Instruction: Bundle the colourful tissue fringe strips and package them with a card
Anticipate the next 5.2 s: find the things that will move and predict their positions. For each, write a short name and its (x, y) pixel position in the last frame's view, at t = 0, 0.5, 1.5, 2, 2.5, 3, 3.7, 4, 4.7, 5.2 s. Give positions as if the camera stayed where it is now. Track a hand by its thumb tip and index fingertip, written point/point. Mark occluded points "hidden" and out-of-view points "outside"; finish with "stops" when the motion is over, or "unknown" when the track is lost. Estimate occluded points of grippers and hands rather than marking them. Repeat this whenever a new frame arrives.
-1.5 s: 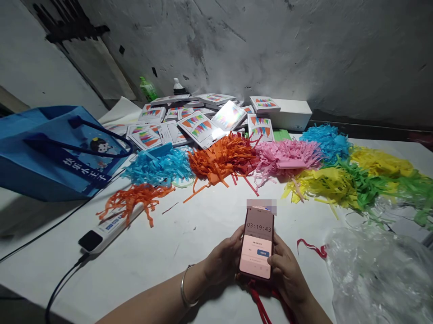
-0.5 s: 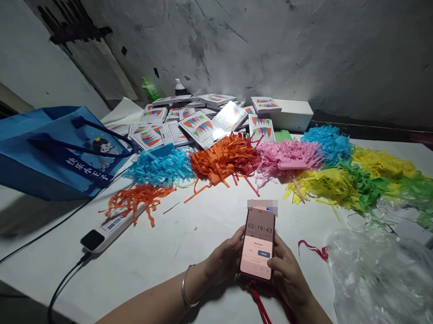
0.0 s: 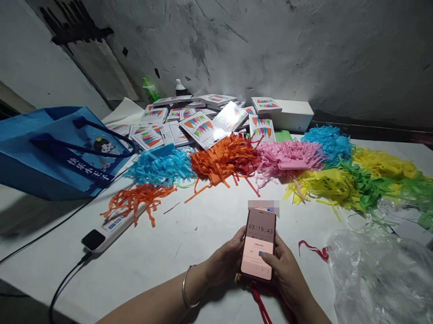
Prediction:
smartphone with red lanyard: (259, 246) (259, 244) (263, 251) (268, 261) (268, 260) (265, 253) stops
left hand: (242, 243)/(260, 227) (242, 243)/(261, 228) (250, 252)/(264, 232) (250, 267)/(269, 244) (251, 259)/(270, 241) (247, 254)/(266, 235) (249, 253)/(266, 234) (249, 253)/(265, 234) (248, 252)/(265, 234) (246, 251)/(264, 235)
right hand: (261, 251)/(259, 230) (264, 257)/(261, 230) (276, 236)/(265, 239) (281, 235)/(273, 233) (285, 234)/(276, 237) (278, 239)/(270, 226) (273, 246)/(270, 227) (273, 246)/(269, 225) (276, 241)/(269, 228) (277, 242)/(270, 229)

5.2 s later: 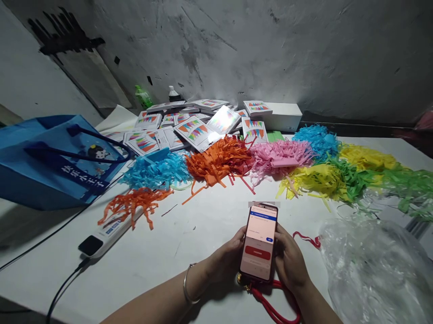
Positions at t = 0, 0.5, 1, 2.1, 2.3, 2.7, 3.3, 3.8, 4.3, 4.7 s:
smartphone with red lanyard: (259, 243) (259, 243) (259, 243) (259, 242) (259, 243) (258, 242) (250, 237) stops
left hand: (242, 243)/(260, 228) (242, 242)/(260, 227) (242, 243)/(260, 228) (243, 244)/(260, 227) (243, 244)/(260, 227) (246, 244)/(258, 225) (249, 247)/(248, 219) (248, 248)/(249, 219) stops
right hand: (271, 233)/(265, 222) (266, 236)/(263, 219) (268, 237)/(264, 220) (269, 234)/(263, 220) (269, 234)/(263, 219) (268, 234)/(262, 219) (260, 244)/(254, 222) (259, 259)/(255, 221) stops

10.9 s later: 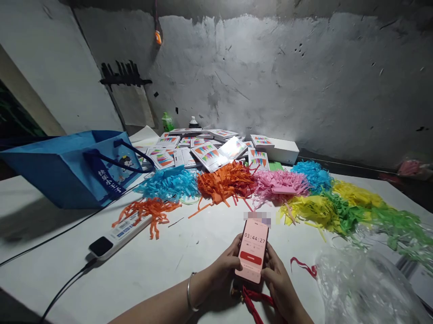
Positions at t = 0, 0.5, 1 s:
left hand: (243, 271)/(253, 236) (246, 256)/(253, 235) (243, 238)/(256, 242)

